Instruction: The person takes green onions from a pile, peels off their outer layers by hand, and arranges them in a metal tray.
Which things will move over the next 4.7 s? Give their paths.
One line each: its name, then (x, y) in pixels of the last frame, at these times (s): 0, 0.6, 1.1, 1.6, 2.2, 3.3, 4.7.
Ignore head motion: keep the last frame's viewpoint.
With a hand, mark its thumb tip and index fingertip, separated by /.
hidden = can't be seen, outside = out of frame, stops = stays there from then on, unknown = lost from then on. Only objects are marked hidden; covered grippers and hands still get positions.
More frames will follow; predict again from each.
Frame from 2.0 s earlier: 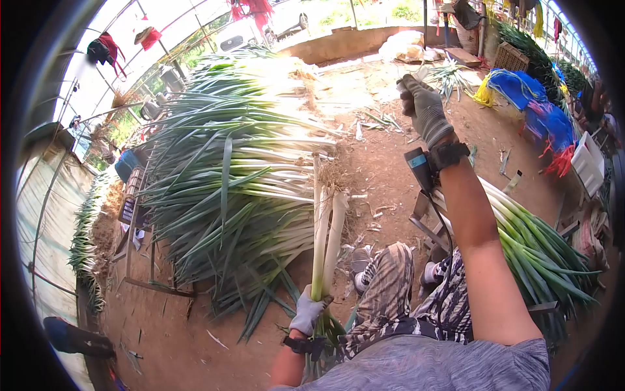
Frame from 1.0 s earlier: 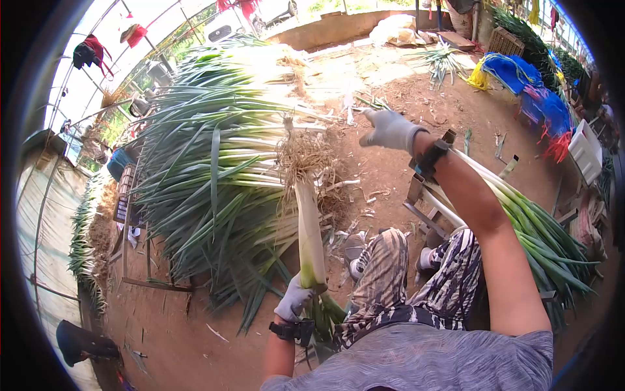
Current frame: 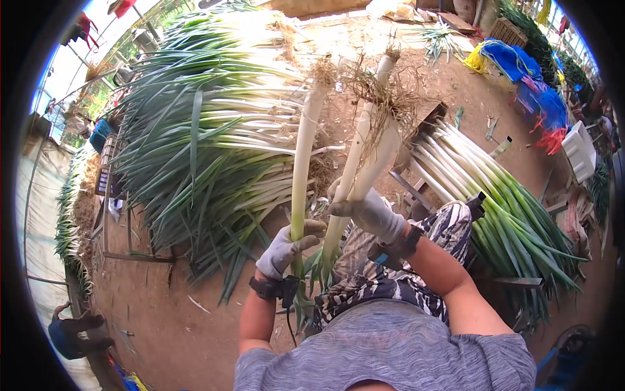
bunch of green onions: (327, 200) (343, 206) (350, 198) (353, 201) (334, 213) (332, 210) (328, 215)
left hand: (313, 245)/(323, 227) (337, 243)/(344, 222) (352, 223)/(332, 196) (326, 214)/(324, 213) (304, 280)/(302, 271) (324, 262)/(318, 265) (327, 265)/(327, 256)
right hand: (332, 206)/(331, 192) (353, 178)/(339, 153) (350, 159)/(351, 136) (353, 175)/(353, 157) (350, 147)/(349, 136) (319, 144)/(327, 140) (330, 150)/(319, 144)

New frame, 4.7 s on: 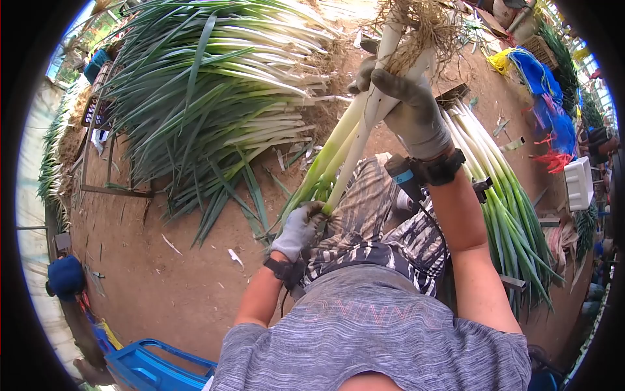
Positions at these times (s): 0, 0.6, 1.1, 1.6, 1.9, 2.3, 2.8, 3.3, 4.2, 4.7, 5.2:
bunch of green onions: (342, 156) (346, 157) (362, 158) (360, 159) (360, 163) (356, 163) (347, 161) (356, 157) (355, 166) (359, 159) (363, 147)
peeled onion skin strip: hidden hidden hidden hidden hidden hidden hidden (255, 100) (190, 326) stops
left hand: (322, 215)/(322, 205) (308, 225)/(309, 216) (238, 259)/(233, 251) (346, 205)/(346, 190) (340, 214)/(345, 207) (333, 207)/(340, 211) (312, 201)/(312, 204) (133, 187)/(144, 179) (313, 204)/(307, 192) (255, 270)/(251, 268) (334, 191)/(306, 146)
right hand: (381, 75)/(364, 68) (386, 88)/(370, 79) (401, 93)/(384, 60) (405, 120)/(380, 67) (413, 120)/(382, 70) (417, 125)/(385, 76) (387, 109)/(377, 73) (404, 100)/(395, 72) (403, 93)/(404, 76) (399, 95)/(401, 71) (382, 75)/(381, 71)

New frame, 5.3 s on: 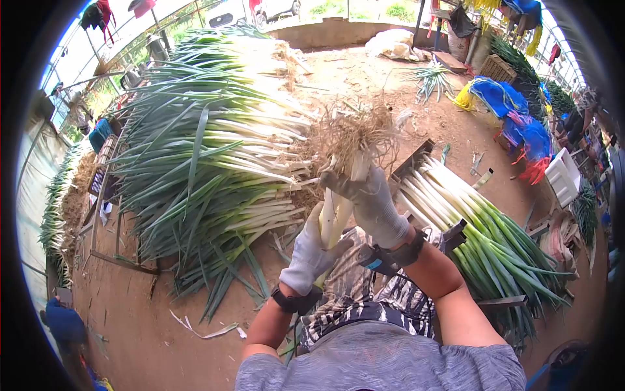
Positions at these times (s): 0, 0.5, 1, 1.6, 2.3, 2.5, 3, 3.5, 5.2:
bunch of green onions: (335, 215) (323, 232) (332, 216) (319, 217) (326, 227) (326, 222) (337, 225) (326, 191) (467, 224)
left hand: (339, 235)/(321, 211) (325, 250)/(328, 236) (341, 218)/(346, 211) (331, 210)/(335, 201) (326, 231)/(334, 210) (320, 224)/(323, 205) (335, 216)/(341, 209) (329, 146)/(332, 134) (421, 181)/(425, 183)
right hand: (327, 175)/(328, 170) (336, 204)/(328, 199) (339, 182)/(329, 180) (336, 196)/(335, 189) (353, 184)/(342, 178) (386, 158)/(373, 142) (340, 171)/(321, 165) (326, 184)/(333, 115) (470, 246)/(480, 227)

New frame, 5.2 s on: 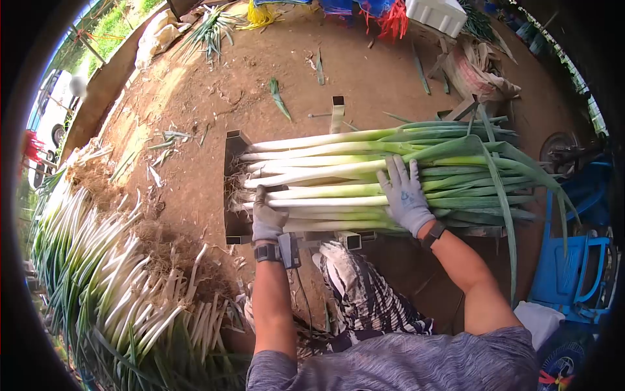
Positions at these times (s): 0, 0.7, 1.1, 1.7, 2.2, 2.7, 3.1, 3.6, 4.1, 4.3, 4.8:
single thick green onion: (366, 168) (362, 166) (373, 161) (364, 201) (358, 199) (412, 146) (398, 177) (378, 176) (382, 188) (363, 213) (362, 189)
left hand: (269, 191)/(275, 183) (268, 194)/(272, 199) (258, 194)/(262, 187) (256, 205)/(279, 195) (220, 216)/(250, 201) (251, 208)/(272, 198) (240, 211)/(255, 201) (226, 210)/(244, 199) (243, 205)/(258, 196) (269, 216)/(271, 211) (270, 202)/(277, 200)
right hand: (389, 204)/(385, 174) (406, 167)/(404, 151) (442, 164)/(436, 146) (437, 209)/(434, 197) (439, 203)/(432, 193) (463, 149)/(454, 133) (495, 202)/(496, 175) (477, 195)/(479, 152) (430, 197)/(424, 174) (413, 216)/(406, 195) (411, 185)/(403, 174)

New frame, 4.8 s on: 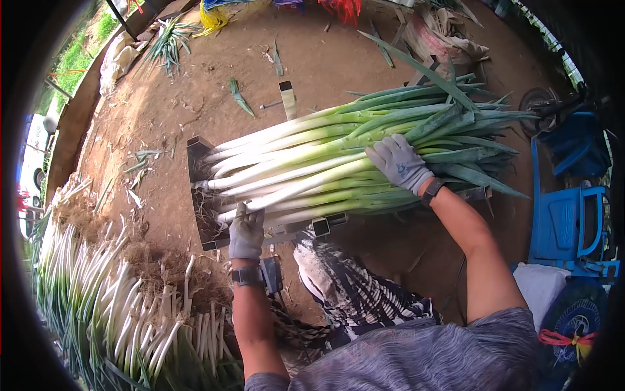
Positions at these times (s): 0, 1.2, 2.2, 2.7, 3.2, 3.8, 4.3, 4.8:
single thick green onion: (332, 175) (333, 170) (333, 170) (322, 166) (329, 47) (350, 159) (326, 183) (333, 182)
left hand: (239, 205)/(246, 201) (265, 229)/(251, 222) (256, 235)/(245, 220) (257, 242)/(242, 221) (257, 244)/(244, 222) (260, 246)/(243, 224) (250, 239)/(237, 225) (262, 239)/(249, 219)
right hand: (383, 163)/(372, 152) (392, 179)/(392, 157) (457, 153)/(464, 155) (359, 168)/(356, 155) (415, 60)/(393, 41) (401, 169)/(375, 151) (356, 207)/(338, 199) (414, 200)/(412, 163)

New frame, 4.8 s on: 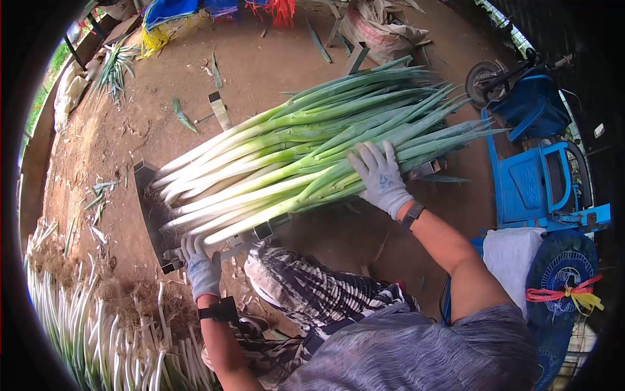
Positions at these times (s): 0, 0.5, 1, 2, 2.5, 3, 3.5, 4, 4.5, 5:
left hand: (216, 254)/(200, 236) (204, 268)/(190, 253) (222, 384)/(216, 383) (148, 383)/(135, 374) (157, 384)/(153, 380) (173, 388)/(171, 385) outside outside outside outside
right hand: (358, 190)/(348, 153) (346, 206)/(331, 174) (281, 201)/(262, 189) (251, 210)/(256, 198) (244, 219)/(250, 208) (240, 223)/(243, 212) (252, 347)/(226, 347) outside unknown

